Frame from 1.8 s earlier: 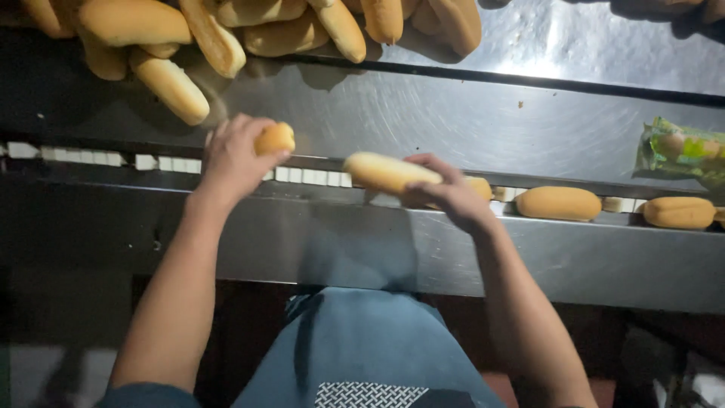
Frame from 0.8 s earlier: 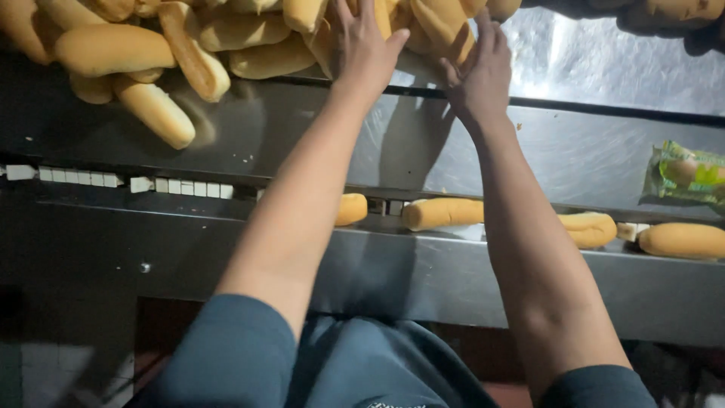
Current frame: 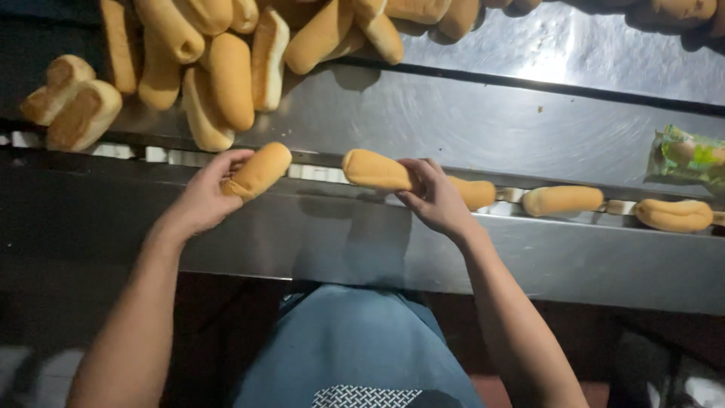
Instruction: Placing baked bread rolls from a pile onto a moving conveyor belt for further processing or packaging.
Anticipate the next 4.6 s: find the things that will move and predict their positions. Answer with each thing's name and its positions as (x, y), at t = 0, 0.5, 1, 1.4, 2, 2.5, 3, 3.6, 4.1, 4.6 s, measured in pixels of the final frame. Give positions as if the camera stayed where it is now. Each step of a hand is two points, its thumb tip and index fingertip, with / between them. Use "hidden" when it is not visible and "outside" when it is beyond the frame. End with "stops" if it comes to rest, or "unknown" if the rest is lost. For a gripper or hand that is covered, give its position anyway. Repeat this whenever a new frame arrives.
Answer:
golden bread roll: (379, 171) (399, 183) (594, 204) (594, 204) (594, 204) (594, 204) (594, 204) hidden hidden hidden
golden bread roll: (257, 171) (302, 181) (459, 195) (459, 195) (459, 195) (459, 195) (459, 195) (459, 195) (459, 195) hidden
golden bread roll: (231, 79) (231, 79) (238, 84) (367, 167) (247, 175) (308, 173) (433, 154) stops
pale golden bread roll: (206, 110) (206, 110) (300, 149) (388, 186) (361, 189) (409, 182) (570, 201) stops
golden bread roll: (319, 36) (319, 36) (319, 36) (319, 36) (319, 36) (319, 36) (344, 15) (275, 126) (280, 177) (363, 161)
golden bread roll: hidden hidden hidden hidden hidden hidden hidden (445, 113) (368, 194) (455, 175)
dented bread roll: (383, 36) (383, 36) (383, 36) (383, 36) (383, 36) (383, 36) (383, 36) (383, 36) (383, 36) (349, 99)
long bread roll: (268, 59) (268, 59) (268, 59) (268, 59) (268, 59) (268, 59) (268, 59) (268, 59) (268, 59) (285, 51)
left hand: (242, 203)/(254, 151) (290, 185)/(317, 166) (254, 127)/(224, 111) (372, 203)/(360, 174) (248, 193)/(240, 153) (299, 185)/(302, 158) (345, 47)/(314, 7) (285, 132)/(274, 117) (287, 185)/(291, 161) (310, 108)/(288, 62)
right hand: (399, 198)/(400, 162) (433, 202)/(434, 173) (446, 180)/(442, 166) (379, 179)/(364, 169) (362, 199)/(361, 169) (422, 193)/(419, 174) (412, 59)/(428, 33) (447, 139)/(443, 122) (393, 203)/(385, 177) (372, 123)/(370, 81)

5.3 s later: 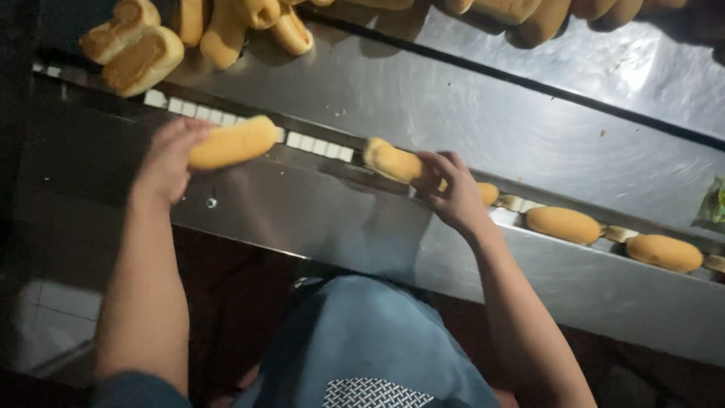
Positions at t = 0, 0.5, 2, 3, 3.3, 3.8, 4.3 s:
dented bread roll: (397, 163) (389, 163) (713, 244) (713, 244) (713, 244) hidden hidden
long bread roll: (232, 143) (291, 140) (659, 230) stops
golden bread roll: (143, 60) (143, 60) (356, 153) (538, 176) stops
golden bread roll: (118, 29) (118, 29) (217, 119) (433, 147) stops
golden bread roll: (223, 36) (223, 36) (223, 36) (241, 38) (309, 124) (397, 169) (391, 175)
browned bread roll: (191, 23) (191, 23) (191, 23) (191, 23) (191, 23) (213, 20) (278, 103)
left hand: (208, 130)/(207, 122) (263, 116)/(243, 102) (192, 104)/(169, 98) (256, 60)/(224, 25) (327, 159)/(305, 139) (232, 48)/outside (272, 140)/(259, 98)
right hand: (412, 188)/(416, 155) (407, 188)/(412, 160) (355, 170)/(354, 138) (505, 164)/(504, 153) (395, 180)/(397, 157) (389, 196)/(399, 163) (410, 178)/(410, 145)

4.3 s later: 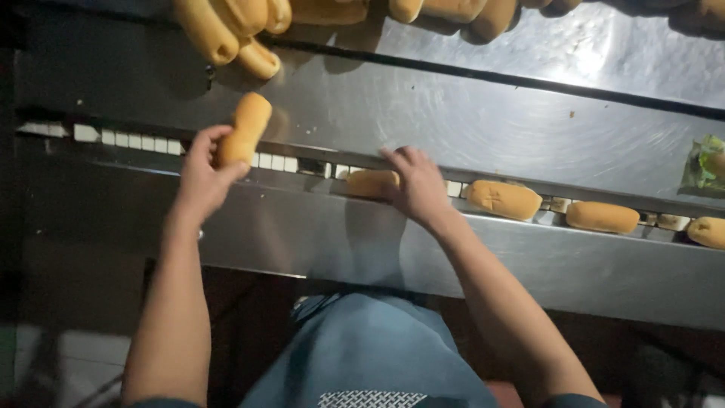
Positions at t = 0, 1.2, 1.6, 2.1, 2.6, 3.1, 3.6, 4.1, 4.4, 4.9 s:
golden bread roll: (374, 184) (566, 212) (566, 212) (566, 212) (566, 212) (566, 212) hidden hidden hidden hidden
browned bread roll: (244, 130) (296, 172) (665, 219) stops
golden bread roll: hidden (445, 135) (503, 228) (680, 231) (551, 197) (588, 193) (587, 218) stops
golden bread roll: hidden (477, 145) (525, 233) (680, 235) (668, 208) outside outside outside hidden hidden
golden bread roll: hidden hidden hidden hidden (498, 68) (498, 68) (508, 50) (421, 181) (462, 186) (462, 186)
golden bread roll: hidden hidden hidden hidden (404, 77) (404, 77) (404, 86) (322, 122) (358, 164) (388, 200)
golden bread roll: hidden hidden hidden hidden (375, 74) (375, 74) (375, 76) (346, 96) (360, 133) (388, 168)
golden bread roll: hidden hidden hidden hidden (348, 68) (348, 68) (340, 58) (327, 73) (351, 102) (387, 128)
golden bread roll: hidden hidden hidden hidden hidden hidden hidden (383, 54) (391, 63) (390, 78)
left hand: (247, 166)/(228, 128) (281, 179)/(293, 159) (457, 218)/(438, 182) (479, 192)/(452, 160) (385, 163)/(371, 159) (426, 176)/(410, 158) (388, 127)/(393, 97) (290, 135)/(298, 108) (332, 179)/(347, 147) (378, 143)/(360, 112)
right hand: (387, 185)/(382, 153) (498, 162)/(482, 144) (478, 222)/(484, 180) (544, 198)/(536, 177) (582, 216)/(578, 191) (617, 192)/(620, 178) (480, 100)/(502, 75) (456, 215)/(442, 174) (429, 175)/(439, 149) (381, 153)/(416, 130)

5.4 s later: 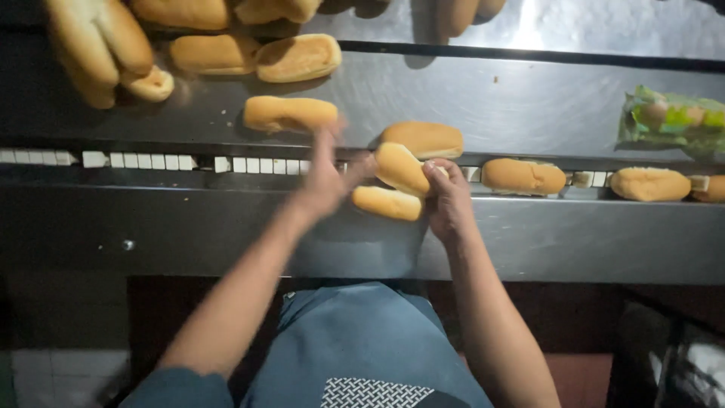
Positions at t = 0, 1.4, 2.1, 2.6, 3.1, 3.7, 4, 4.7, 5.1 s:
golden bread roll: (387, 203) (456, 197) (385, 176) (424, 146) (424, 146) (424, 146) (424, 146) hidden hidden
golden bread roll: (402, 168) (614, 183) (614, 183) hidden hidden hidden hidden hidden hidden
golden bread roll: (291, 114) (316, 118) (300, 173) (497, 175) stops
golden bread roll: (298, 58) (298, 58) (298, 58) (286, 67) (348, 171) (416, 177) stops
golden bread roll: (213, 54) (213, 54) (213, 54) (219, 63) (178, 162) (600, 167) stops
golden bread roll: hidden hidden hidden hidden outside outside outside (480, 54) (319, 171)
golden bread roll: hidden hidden (455, 6) (455, 6) (455, 6) (455, 6) outside (255, 118) (212, 162)
left hand: (370, 154)/(333, 114) (320, 138)/(311, 100) (315, 183)/(305, 150) (243, 88)/(215, 40) (206, 184)/(192, 146) (349, 102)/(337, 73) outside (266, 107)/(251, 82) (225, 183)/(232, 152)
right hand: (425, 162)/(432, 161) (455, 184)/(457, 170) (431, 186)/(429, 159) (320, 91)/(298, 48) (352, 170)/(356, 155) (436, 97)/(450, 82) outside (466, 79)/(484, 62) (351, 185)/(341, 165)

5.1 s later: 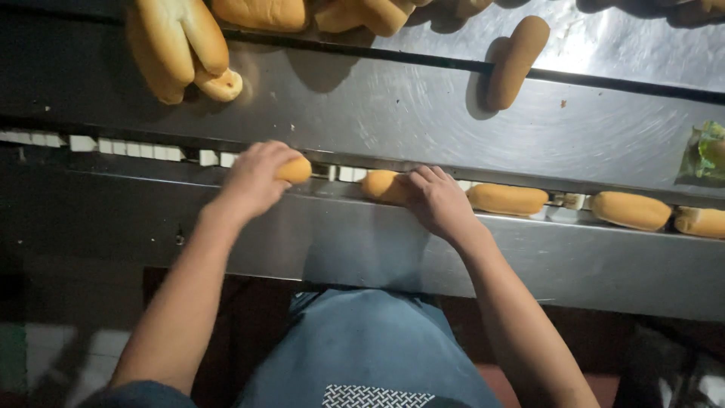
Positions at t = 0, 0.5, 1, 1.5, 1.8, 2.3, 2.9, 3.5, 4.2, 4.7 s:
golden bread roll: (391, 187) (592, 190) (592, 190) (592, 190) (592, 190) (592, 190) (592, 190) hidden hidden hidden
golden bread roll: (285, 170) (473, 178) (473, 178) (473, 178) (473, 178) (473, 178) (473, 178) (473, 178) hidden hidden
golden bread roll: (517, 62) (529, 56) (588, 94) (398, 194) (370, 188) (551, 199) stops
golden bread roll: hidden outside outside (261, 172) (238, 165) (652, 212) stops
golden bread roll: (220, 84) (220, 84) (220, 84) (220, 84) (220, 84) (220, 84) (333, 121) (208, 172) (497, 218) (497, 218)
golden bread roll: hidden hidden hidden (428, 13) (428, 13) (428, 13) (482, 74) (332, 192) (580, 249) (580, 249)
pale-sided bread roll: hidden hidden hidden hidden outside outside outside outside outside (511, 98)
left hand: (287, 189)/(298, 159) (461, 67)/(460, 24) outside (228, 158)/(210, 147) (233, 150)/(210, 145) (267, 113)/(242, 87) (337, 166)/(329, 150) (176, 139)/(183, 156) (343, 125)/(320, 105) (378, 7)/outside
right hand: (412, 201)/(404, 180) (492, 93)/(545, 61) (556, 116)/(568, 92) (400, 221)/(399, 187) (395, 201)/(390, 174) (463, 117)/(474, 96) (474, 121)/(496, 86) (388, 204)/(379, 170) (490, 74)/(519, 54) (507, 121)/(505, 99)

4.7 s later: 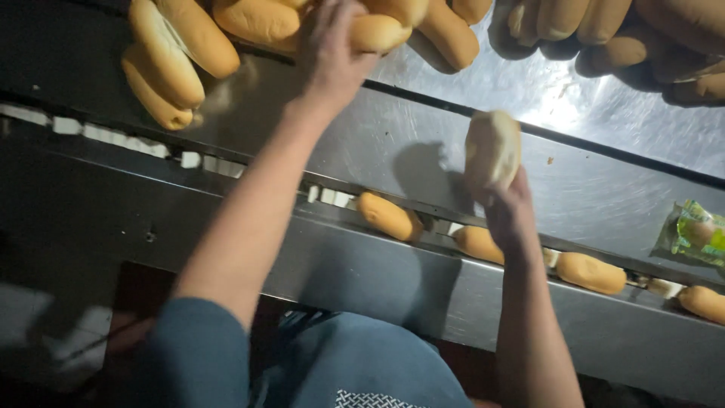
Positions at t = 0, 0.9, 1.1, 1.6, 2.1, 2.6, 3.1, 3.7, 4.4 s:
pale-sided bread roll: (493, 153) (540, 238) (554, 264) (554, 264) (554, 264) (554, 264) (554, 264) (554, 264) hidden
golden bread roll: (372, 33) (288, 248) (283, 239) (215, 186) (351, 214) stops
golden bread roll: (399, 9) (325, 242) (355, 239) (289, 223) (438, 237) stops
golden bread roll: hidden (386, 66) (386, 66) (386, 66) (386, 66) (339, 137) (143, 183) (229, 177) (329, 199)
plump bread roll: hidden (388, 44) (388, 44) (388, 44) (388, 44) (388, 44) (336, 104) (342, 215) (454, 229)
left hand: (371, 46)/(360, 17) (316, 215)/(320, 203) (300, 199)/(304, 192) (250, 187)/(245, 162) (341, 148)/(334, 122) (335, 112)/(314, 106) (116, 172)/(95, 176) (220, 166)/(185, 155) (318, 123)/(291, 94)
right hand: (484, 176)/(488, 152) (338, 229)/(344, 195) (369, 221)/(368, 212) (320, 225)/(319, 197) (397, 163)/(402, 136) (372, 118)/(371, 110) (348, 138)/(359, 86) (355, 239)/(354, 201) (463, 141)/(484, 103)

